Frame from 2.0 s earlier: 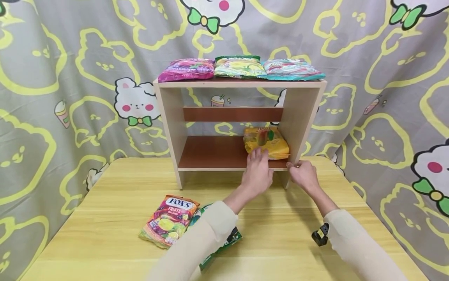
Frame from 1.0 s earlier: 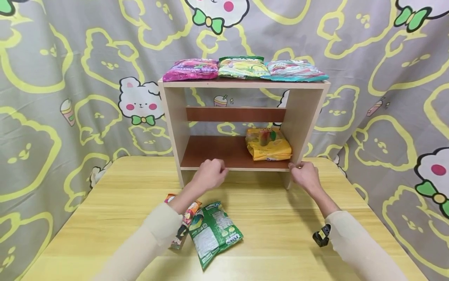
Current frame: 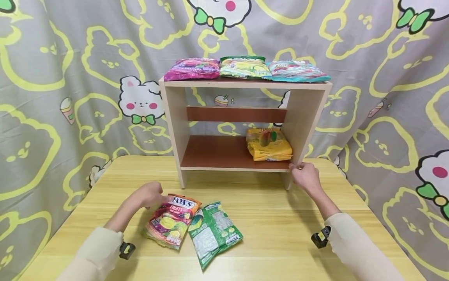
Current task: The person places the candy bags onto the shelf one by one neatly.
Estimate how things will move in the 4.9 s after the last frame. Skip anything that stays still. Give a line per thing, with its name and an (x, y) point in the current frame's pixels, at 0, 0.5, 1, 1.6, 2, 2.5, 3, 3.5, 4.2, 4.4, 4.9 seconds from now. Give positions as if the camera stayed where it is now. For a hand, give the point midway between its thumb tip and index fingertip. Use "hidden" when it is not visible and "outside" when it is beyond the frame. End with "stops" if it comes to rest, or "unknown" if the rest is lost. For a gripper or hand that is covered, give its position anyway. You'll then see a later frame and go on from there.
pink and orange Fox's Fruits candy bag: (173, 221) (172, 222) (172, 221) (170, 212) (171, 207) (172, 206) (173, 204) (174, 203) stops
left hand: (164, 201) (166, 212) (165, 211) (162, 203) (161, 201) (163, 197) (164, 194) (166, 197) (168, 194) (169, 194) (172, 191)

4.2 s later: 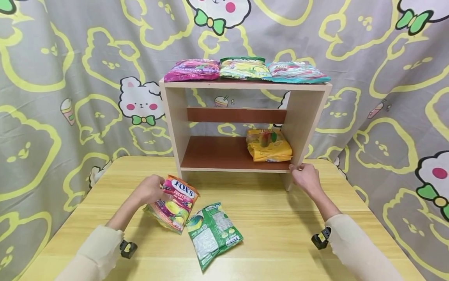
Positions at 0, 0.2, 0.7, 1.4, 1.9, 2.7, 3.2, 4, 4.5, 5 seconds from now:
pink and orange Fox's Fruits candy bag: (173, 204) (174, 203) (175, 202) (178, 200) (185, 192) (209, 162) (222, 156) (226, 154) (229, 155) (229, 153)
left hand: (168, 195) (169, 194) (172, 192) (176, 189) (185, 180) (208, 150) (218, 145) (218, 146) (227, 157) (228, 157)

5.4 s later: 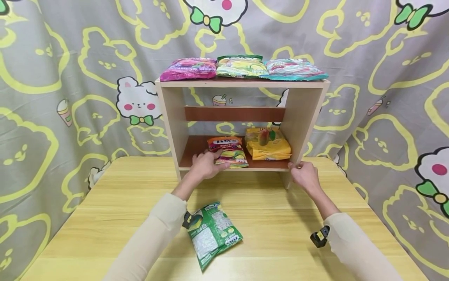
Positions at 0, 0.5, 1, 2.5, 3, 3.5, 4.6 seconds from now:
left hand: (226, 156) (240, 163) (244, 166) (247, 164) (245, 162) (243, 161) (234, 181)

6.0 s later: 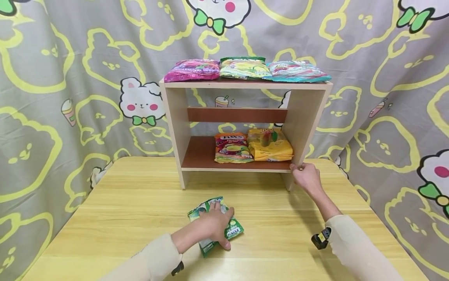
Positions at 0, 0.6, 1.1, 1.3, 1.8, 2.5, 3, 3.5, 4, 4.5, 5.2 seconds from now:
green Fox's candy bag: (215, 225) (216, 214) (217, 214) (217, 214) (215, 211) (227, 198) (224, 208) (223, 206) (224, 208) stops
left hand: (232, 230) (232, 217) (230, 214) (229, 214) (227, 216) (222, 204) (221, 197) (220, 189) (224, 195) (225, 196) (231, 210)

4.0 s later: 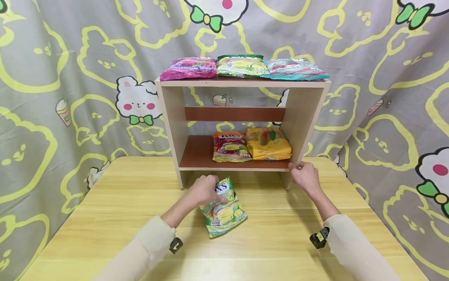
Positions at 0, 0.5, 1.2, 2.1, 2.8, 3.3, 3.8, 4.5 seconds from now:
left hand: (223, 195) (223, 196) (229, 210) (230, 213) (216, 195) (217, 207) (214, 201) (219, 191)

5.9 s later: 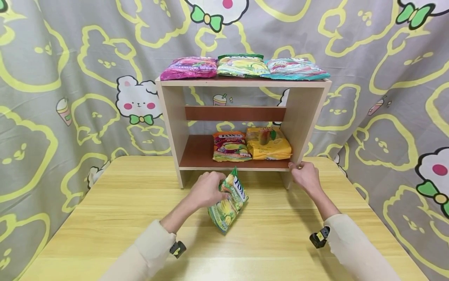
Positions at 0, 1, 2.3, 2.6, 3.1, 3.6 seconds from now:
green Fox's candy bag: (227, 201) (211, 141) (207, 146) (206, 148) (205, 148) (202, 148)
left hand: (228, 194) (208, 132) (200, 139) (200, 141) (201, 146) (216, 147)

